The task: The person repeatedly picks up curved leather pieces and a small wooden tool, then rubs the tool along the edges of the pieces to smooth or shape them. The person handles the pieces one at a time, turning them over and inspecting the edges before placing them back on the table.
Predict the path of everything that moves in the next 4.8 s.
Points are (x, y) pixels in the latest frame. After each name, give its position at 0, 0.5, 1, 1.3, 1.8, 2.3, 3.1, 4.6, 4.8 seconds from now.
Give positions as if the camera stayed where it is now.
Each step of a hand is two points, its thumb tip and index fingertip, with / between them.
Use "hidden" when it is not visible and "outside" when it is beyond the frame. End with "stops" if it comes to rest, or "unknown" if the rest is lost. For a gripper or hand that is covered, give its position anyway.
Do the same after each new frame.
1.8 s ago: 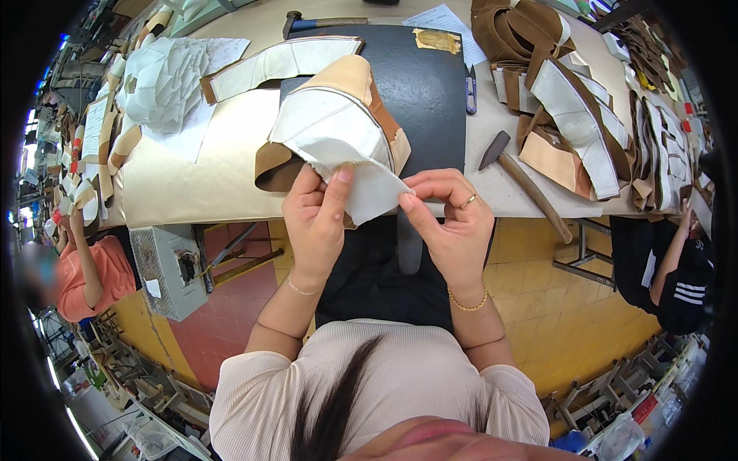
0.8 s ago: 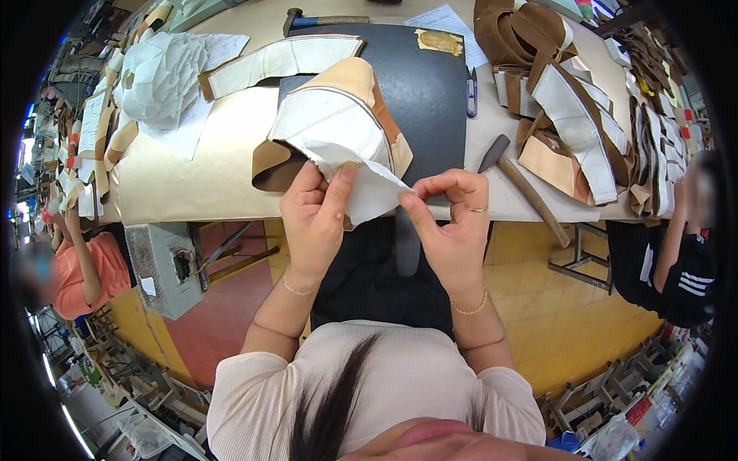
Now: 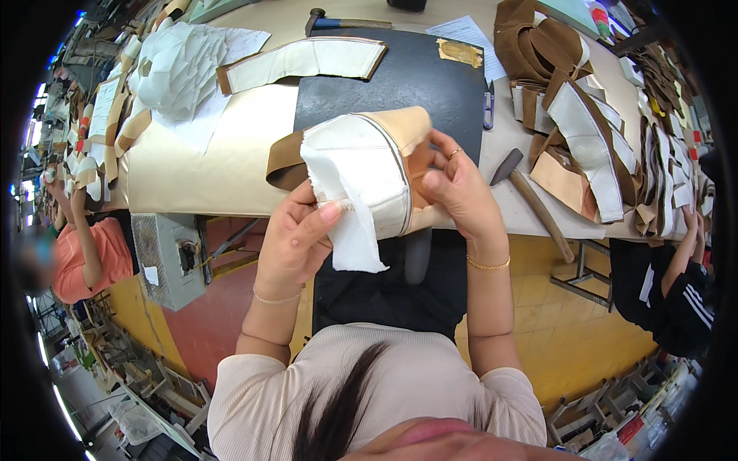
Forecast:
tan and brown leather shoe upper with white lining: (363, 173) (374, 190) (378, 188) (385, 180) (391, 178) (379, 202) (365, 233) (411, 227) (409, 231)
left hand: (328, 211)/(343, 172) (346, 232)/(348, 181) (360, 213)/(355, 185) (384, 204)/(371, 168) (396, 194)/(380, 160) (379, 223)/(384, 171) (351, 241)/(366, 212) (383, 262)/(389, 247) (388, 264)/(391, 252)
right hand: (424, 167)/(411, 140) (408, 220)/(401, 174) (410, 216)/(409, 168) (411, 207)/(415, 168) (405, 206)/(424, 160) (468, 193)/(488, 130) (393, 213)/(409, 191) (454, 249)/(445, 238) (448, 252)/(441, 238)

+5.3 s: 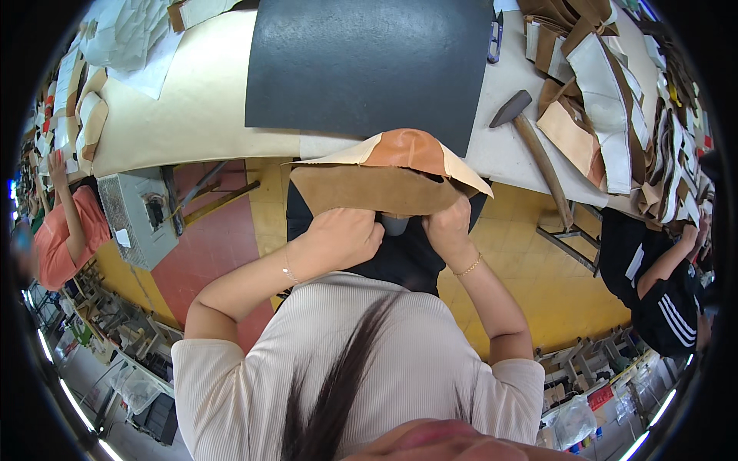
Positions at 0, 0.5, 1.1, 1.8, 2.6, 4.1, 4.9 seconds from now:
tan and brown leather shoe upper with white lining: (392, 175) (411, 169) (409, 142) (406, 150) stops
hammer with wooden handle: (535, 150) (535, 150) (540, 146) (547, 140) (445, 177) (470, 248) (470, 271)
left hand: (376, 227)/(364, 218) (409, 211)/(390, 185) (413, 210)/(393, 141) (416, 181)/(387, 138) (424, 186)/(391, 145) (420, 199)/(382, 153) (420, 202)/(381, 154)
right hand: (424, 203)/(420, 189) (411, 212)/(419, 196) (496, 87)/(479, 102) (530, 152)/(538, 120) (458, 185)/(443, 143) (443, 231)/(432, 199) (437, 250)/(436, 230)

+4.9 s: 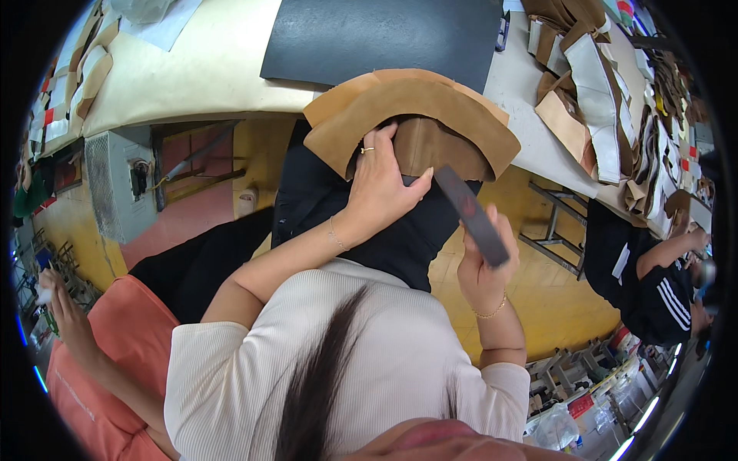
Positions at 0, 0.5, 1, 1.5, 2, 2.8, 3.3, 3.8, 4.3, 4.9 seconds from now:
tan and brown leather shoe upper with white lining: (411, 124) (414, 123) (401, 118) (422, 124) (416, 123) (401, 129) (403, 128) (401, 135) (264, 59) (152, 51)
hammer with wooden handle: (482, 236) (456, 231) (471, 141) (546, 125) stops
left hand: (426, 175)/(390, 124) (426, 177)/(389, 125) (426, 175)/(392, 126) (424, 169)/(392, 118) (405, 152)/(401, 119) (392, 184)/(372, 131) (374, 189)/(365, 150) (312, 142)/(322, 149) (125, 78)/(126, 74) outside
right hand: (446, 217)/(452, 187) (444, 218)/(440, 190) (465, 154)/(448, 103) (519, 100)/(526, 75) (429, 167)/(438, 116) (403, 195)/(419, 141) (443, 182)/(436, 173) (472, 168)/(465, 157) (379, 92)/(376, 59) (412, 102)/(410, 60)

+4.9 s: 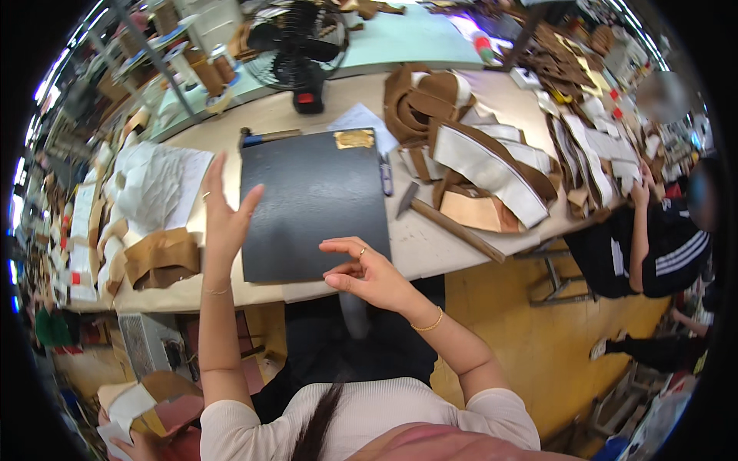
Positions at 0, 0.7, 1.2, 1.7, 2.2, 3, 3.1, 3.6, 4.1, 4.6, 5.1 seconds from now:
hammer with wooden handle: (447, 224) (447, 233) (450, 231) (468, 246) (408, 186) (401, 170) (399, 182) (398, 185) (390, 179) (388, 197) (378, 189)
curved white-lined leather piece with brown edge: (494, 169) (503, 186) (443, 120) (325, 224) (335, 230) stops
left hand: (259, 187)/(225, 153) (480, 143)/(478, 133) (357, 103)/(360, 84) (261, 224)/(248, 207) (370, 181)/(367, 175) (368, 182)/(369, 177) (367, 182)/(368, 177) (360, 186)/(361, 182) (356, 193)/(358, 186) (350, 197)/(352, 187) (343, 199)/(345, 193)
right hand: (330, 279)/(324, 248) (427, 241)/(434, 221) (427, 227)/(432, 211) (450, 250)/(456, 240) (402, 193)/(400, 167) (394, 173)/(388, 148) (394, 181)/(387, 159) (391, 182)/(384, 157) (382, 183)/(375, 156) (381, 192)/(372, 166) (372, 189)/(362, 161)

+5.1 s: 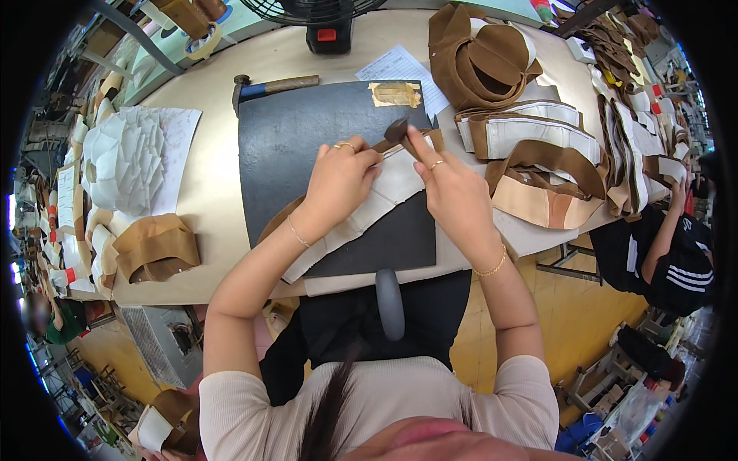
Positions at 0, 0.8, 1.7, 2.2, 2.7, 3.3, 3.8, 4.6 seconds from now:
hammer with wooden handle: (429, 169) (420, 167) (408, 194) (402, 198) (396, 207) (379, 201) (373, 219) (366, 221)
curved white-lined leather piece with brown edge: (367, 205) (366, 205) (366, 203) (364, 207) (364, 209) (362, 209) (359, 213) (357, 217)
left hand: (377, 170)/(379, 161) (364, 176)/(370, 164) (358, 186)/(355, 174) (353, 190)/(351, 184) (341, 202)/(342, 192) (337, 211)/(335, 203) (329, 220)/(332, 213) (324, 228)/(323, 217)
right hand: (420, 167)/(410, 129) (406, 174)/(395, 134) (394, 191)/(380, 154) (387, 197)/(371, 162) (384, 203)/(366, 167) (369, 205)/(348, 166) (362, 215)/(338, 179) (355, 221)/(331, 188)

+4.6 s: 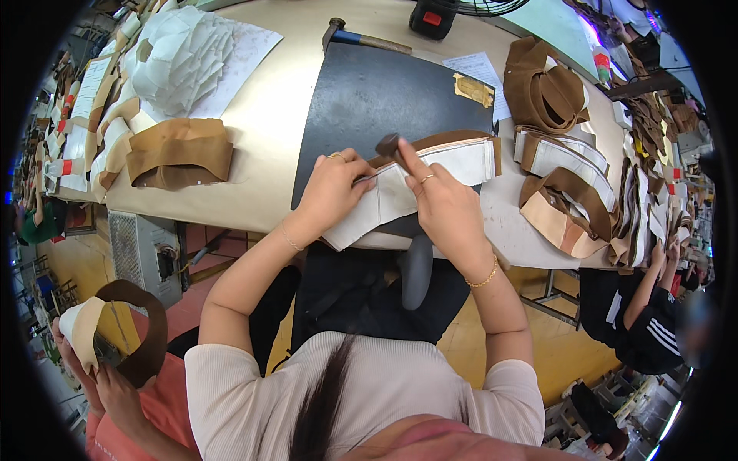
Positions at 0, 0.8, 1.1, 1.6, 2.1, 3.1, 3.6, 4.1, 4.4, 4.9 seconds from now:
hammer with wooden handle: (423, 184) (416, 198) (422, 195) (429, 184) (420, 195) (414, 207) (411, 213) (401, 195) (394, 203) (395, 220)
left hand: (369, 183)/(371, 173) (359, 191)/(357, 186) (363, 185)/(359, 183) (375, 183)/(373, 171) (366, 190)/(367, 178) (352, 201)/(359, 187) (348, 206)/(349, 196) (341, 208)/(347, 204) (342, 208)/(346, 203) (343, 215)/(339, 210)
right hand: (412, 182)/(402, 144) (400, 195)/(389, 155) (409, 192)/(397, 151) (416, 183)/(412, 140) (403, 192)/(393, 155) unknown

